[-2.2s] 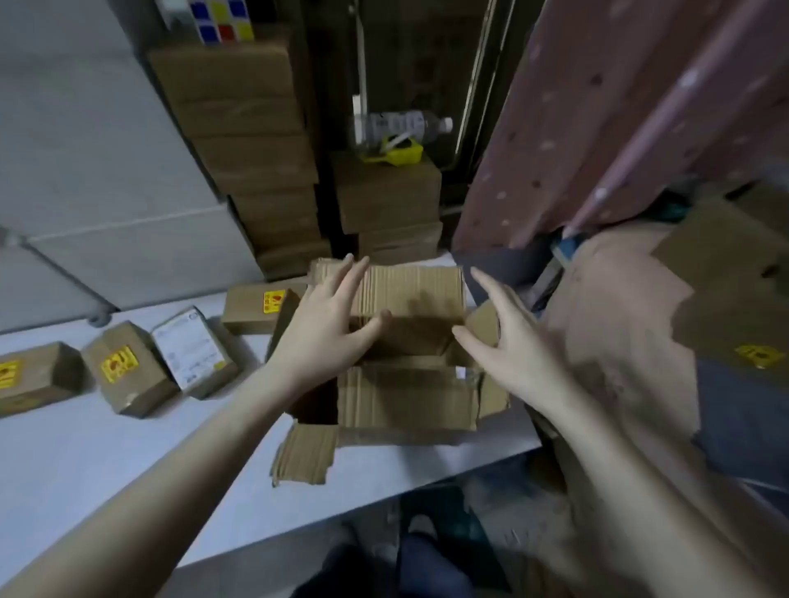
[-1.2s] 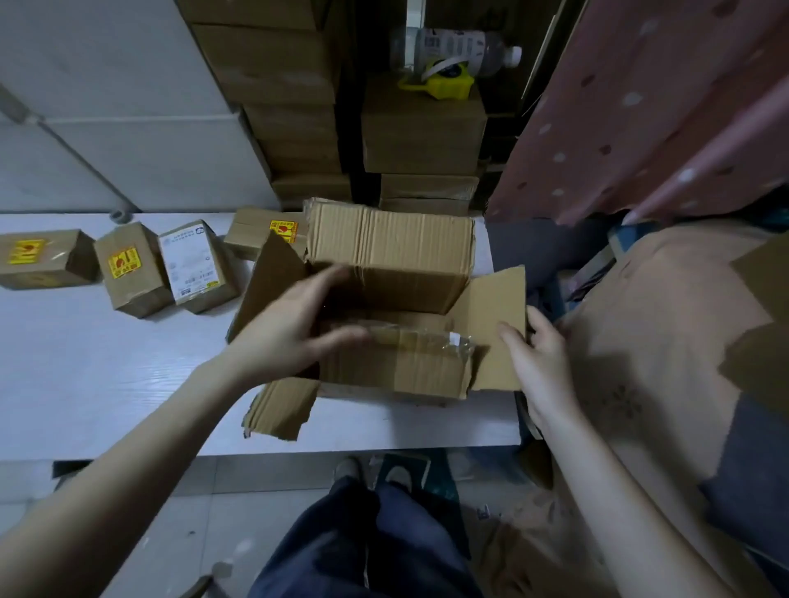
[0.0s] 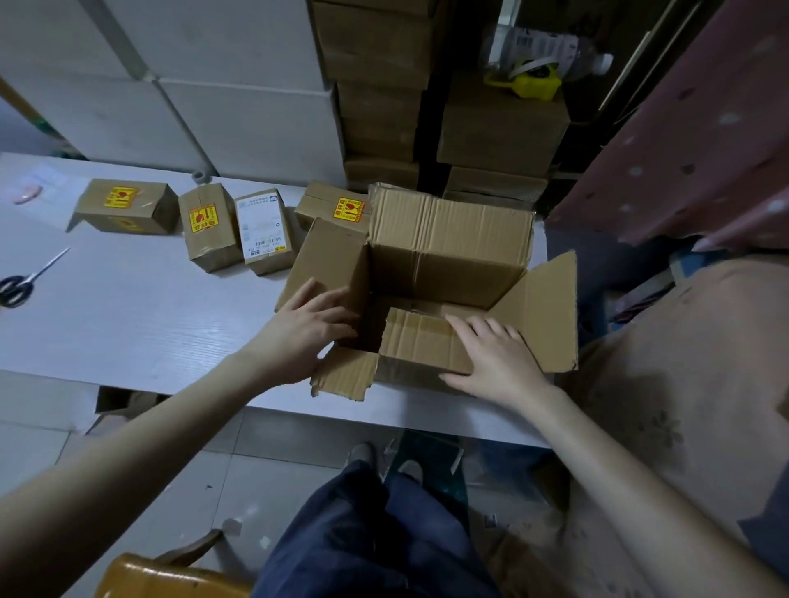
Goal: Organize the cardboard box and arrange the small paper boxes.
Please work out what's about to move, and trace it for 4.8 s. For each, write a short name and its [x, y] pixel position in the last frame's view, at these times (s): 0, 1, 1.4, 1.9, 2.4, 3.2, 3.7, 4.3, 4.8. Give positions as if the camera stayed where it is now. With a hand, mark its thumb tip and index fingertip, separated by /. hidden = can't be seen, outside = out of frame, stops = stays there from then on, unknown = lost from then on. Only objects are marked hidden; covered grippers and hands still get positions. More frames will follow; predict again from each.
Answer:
large open cardboard box: [425, 302] [183, 224] [25, 210] outside outside outside outside outside outside
black-handled scissors: [25, 284] [25, 284] [25, 284] [25, 284] [25, 284] outside [58, 299] [64, 286] [48, 301]
left hand: [333, 351]/[362, 332] [91, 288]/[101, 274] outside outside outside outside outside outside outside
right hand: [435, 371]/[446, 306] [217, 297]/[229, 222] [62, 279]/[81, 208] [11, 242]/[20, 181] outside outside outside/[13, 295] [19, 306]/[24, 296] outside

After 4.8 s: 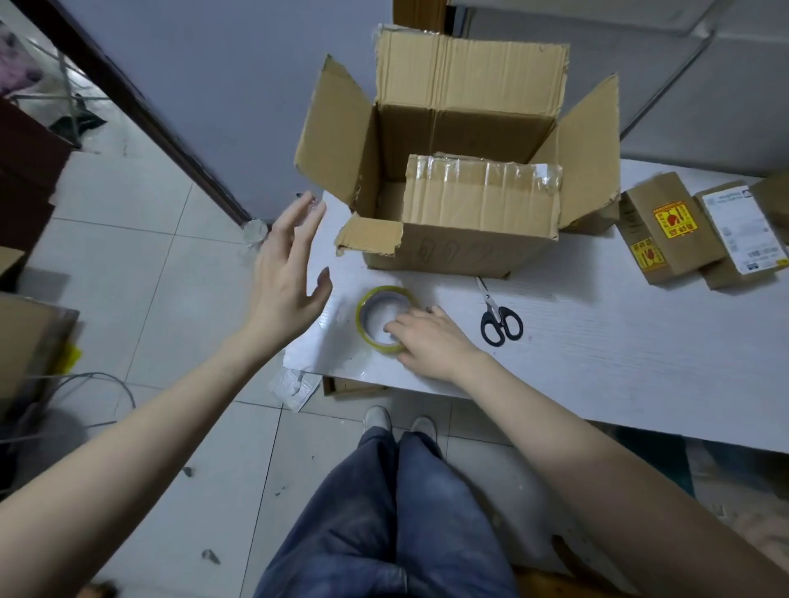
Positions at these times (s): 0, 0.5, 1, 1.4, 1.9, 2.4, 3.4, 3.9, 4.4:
large open cardboard box: [459, 166] [459, 166] [459, 166] [459, 166] [459, 166] [459, 166] [395, 194] [319, 224] [319, 224]
yellow tape roll: [388, 319] [410, 325] [506, 285] [476, 282] [419, 314] [413, 319] stops
small brown box with yellow sticker: [597, 218] [597, 218] [597, 218] [597, 218] [597, 218] [597, 218] [597, 218] [561, 193] [608, 207]
left hand: [322, 270]/[317, 210] [389, 350]/[393, 287] [522, 320]/[524, 231] [470, 310]/[471, 249] [394, 321]/[396, 314] [451, 230]/[478, 184] [570, 185]/[533, 138] [663, 110]/[632, 62] [626, 203]/[560, 199]
right hand: [397, 346]/[388, 329] [427, 329]/[419, 327] [525, 270]/[513, 279] [510, 299]/[507, 286] [458, 338]/[436, 331] [498, 222]/[489, 165] [647, 187]/[673, 112] [586, 220]/[583, 156] [598, 237]/[633, 192]

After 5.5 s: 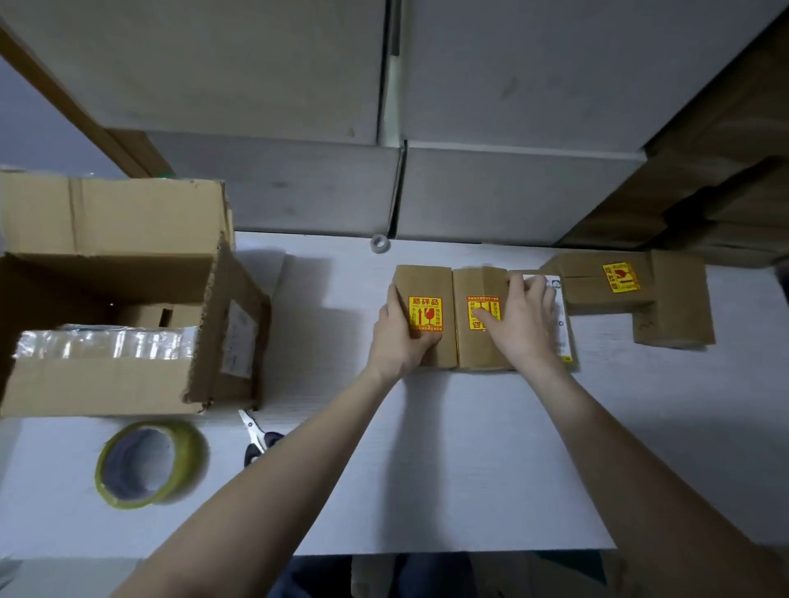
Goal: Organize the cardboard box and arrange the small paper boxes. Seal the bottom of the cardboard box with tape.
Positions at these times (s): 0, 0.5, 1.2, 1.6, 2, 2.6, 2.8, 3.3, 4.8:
small brown box with yellow sticker: [425, 314] [445, 302] [445, 302] [443, 298] [499, 281] [482, 286] stops
small brown box with yellow sticker: [483, 317] [503, 302] [500, 305] [503, 307] [560, 292] [543, 291] stops
small brown box with white label: [550, 321] [562, 317] [556, 304] [550, 302] [550, 302] [588, 287] stops
small brown box with yellow sticker: [600, 281] [631, 283] [629, 317] [599, 306] [650, 297] [645, 298] [645, 298] [642, 297] hidden
small brown box with handwriting and white label: [676, 298] [676, 298] [676, 298] [676, 298] [679, 289] [635, 294] [636, 289] [634, 309] hidden
left hand: [442, 332]/[403, 291] [554, 374]/[571, 308] [554, 351]/[564, 302] [511, 343]/[447, 277] [565, 332]/[524, 256] [658, 346]/[673, 294] [660, 343]/[672, 294] [656, 341]/[666, 292] outside
right hand: [480, 303]/[510, 277] [581, 285]/[583, 256] [626, 337]/[618, 317] [593, 326]/[618, 281] [680, 299]/[690, 270] [717, 318]/[728, 284] [738, 315]/[739, 268] [732, 319]/[717, 294] [8, 388]/outside

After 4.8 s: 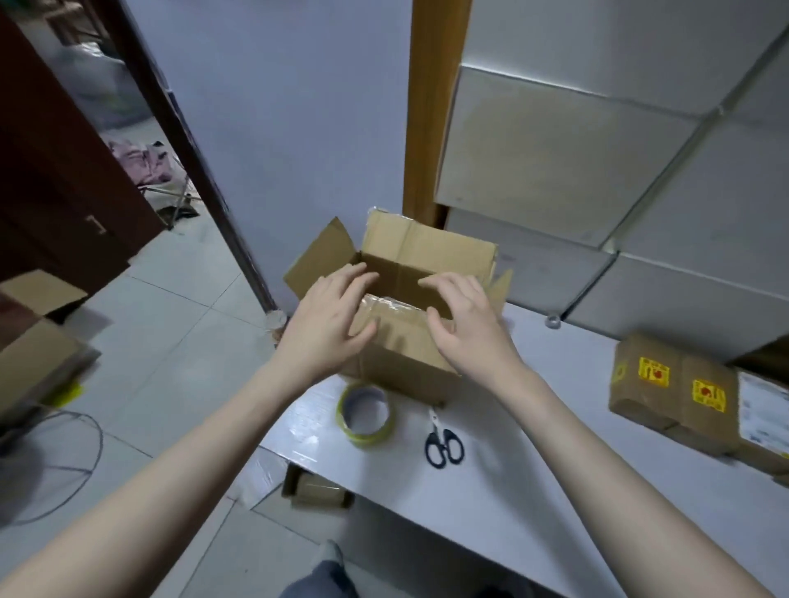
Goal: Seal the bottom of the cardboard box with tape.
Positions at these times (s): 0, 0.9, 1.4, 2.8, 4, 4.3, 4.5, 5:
yellow tape roll: [366, 413] [371, 413] [413, 368] [375, 306] [335, 378] [363, 416] [392, 422] [394, 415]
left hand: [377, 313]/[372, 277] [315, 421]/[332, 384] [385, 383]/[395, 343] [318, 228]/[310, 245] [348, 308]/[356, 305] [324, 291]/[349, 262] [282, 327]/[317, 271] [321, 261]/[333, 257]
right hand: [432, 307]/[420, 284] [354, 427]/[357, 428] [423, 357]/[418, 359] [349, 297]/[358, 300] [354, 310]/[322, 332] [351, 337]/[347, 345] [388, 342]/[380, 346] [396, 331]/[385, 333]

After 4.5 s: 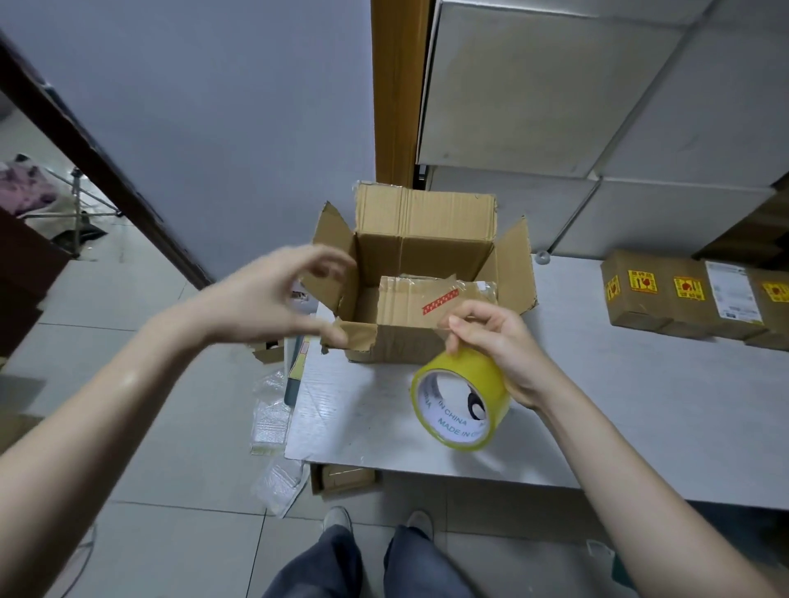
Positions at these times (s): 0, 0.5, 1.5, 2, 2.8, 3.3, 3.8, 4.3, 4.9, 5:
yellow tape roll: [460, 399] [455, 390] [401, 359] [393, 361] [365, 377] [376, 376] [373, 369] [387, 356] [385, 357] [376, 355]
left hand: [350, 341]/[359, 269] [338, 256]/[347, 248] [402, 254]/[387, 261] [405, 242]/[388, 251] [400, 229]/[384, 240] [380, 223]/[366, 236] [422, 237]/[411, 244] [422, 227]/[409, 235] [420, 247]/[405, 254] [420, 250]/[405, 256]
right hand: [447, 323]/[442, 330] [445, 310]/[435, 314] [383, 307]/[390, 286] [372, 329]/[372, 306] [356, 380]/[370, 346] [384, 356]/[379, 351] [385, 360]/[389, 342] [359, 383]/[388, 326] [380, 359]/[398, 321] [389, 343]/[401, 309]

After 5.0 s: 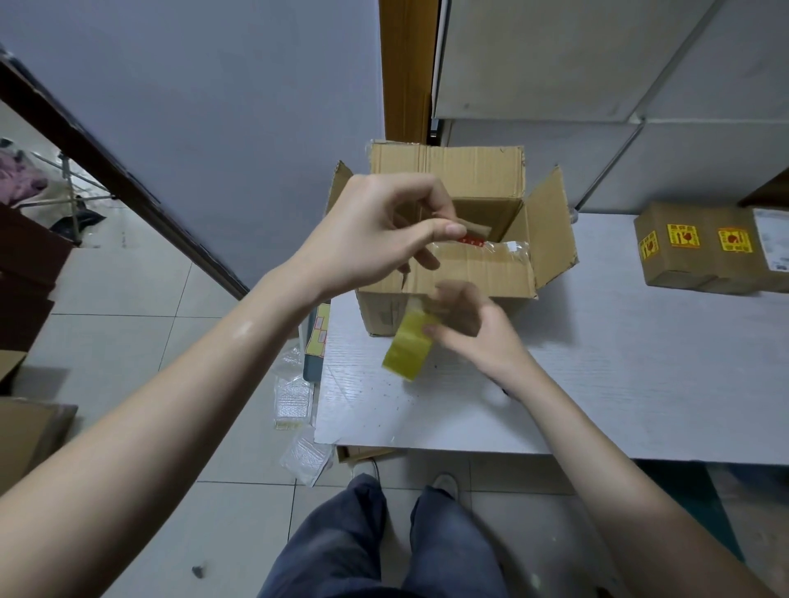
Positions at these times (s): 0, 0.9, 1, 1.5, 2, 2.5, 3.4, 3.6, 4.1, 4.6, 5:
large open cardboard box: [450, 244] [447, 241] [447, 243] [442, 237] [442, 237] [438, 249] [440, 262] [439, 262] [440, 259] [442, 254] [444, 253]
yellow tape roll: [411, 343] [428, 343] [424, 344] [421, 340] [397, 345] [385, 363] [383, 393] [389, 400] [391, 400] [388, 394] [394, 402]
left hand: [459, 224]/[442, 233] [375, 258]/[407, 211] [379, 261]/[411, 227] [401, 251]/[418, 241] [409, 256]/[418, 248] [395, 317]/[403, 313] [385, 357]/[403, 361] [370, 355]/[396, 350] [404, 330]/[391, 353] [403, 326]/[397, 359] [405, 329]/[400, 360]
right hand: [420, 326]/[430, 288] [438, 276]/[444, 276] [442, 275]/[450, 276] [432, 276]/[437, 277] [419, 270]/[420, 275] [410, 300]/[413, 305] [412, 325]/[413, 329] [411, 323]/[412, 329] [407, 295]/[409, 314] [409, 295]/[418, 315] [399, 298]/[420, 284]

